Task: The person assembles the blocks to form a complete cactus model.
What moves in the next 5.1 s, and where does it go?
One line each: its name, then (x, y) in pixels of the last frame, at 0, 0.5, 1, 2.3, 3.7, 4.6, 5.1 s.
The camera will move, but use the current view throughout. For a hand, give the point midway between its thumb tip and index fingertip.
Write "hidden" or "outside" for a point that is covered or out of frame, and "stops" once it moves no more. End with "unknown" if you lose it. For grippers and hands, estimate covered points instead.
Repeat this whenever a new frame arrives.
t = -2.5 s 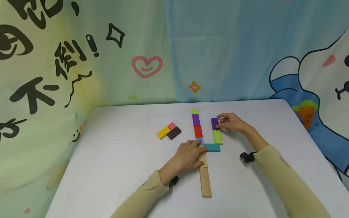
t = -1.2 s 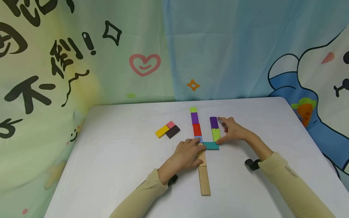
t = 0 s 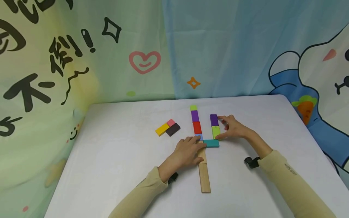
dark brown block: (173, 130) (173, 130) (173, 130) (173, 130) (174, 129) (175, 131) (181, 135)
left hand: (208, 151) (208, 150) (209, 150) (209, 151) (176, 130) (177, 132) (180, 135)
right hand: (220, 126) (220, 126) (220, 126) (218, 126) (212, 141) (205, 150) (205, 150)

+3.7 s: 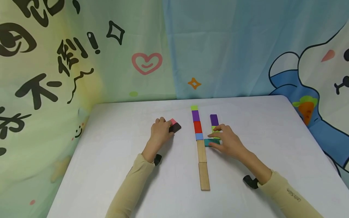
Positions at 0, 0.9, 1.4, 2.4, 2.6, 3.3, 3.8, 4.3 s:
dark brown block: (175, 128) (176, 130) (181, 134) (189, 140) (189, 137) stops
yellow block: (163, 128) (163, 128) (163, 128) (163, 128) (163, 128) (163, 128) (169, 126) (174, 125)
left hand: (177, 129) (178, 131) (181, 134) (190, 138) (190, 136) (191, 133) (175, 125) (178, 121)
right hand: (212, 140) (205, 149) stops

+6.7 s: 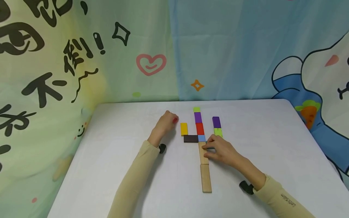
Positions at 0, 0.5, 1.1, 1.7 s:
small pink block: (175, 121) (183, 119) stops
left hand: (180, 121) (187, 118) stops

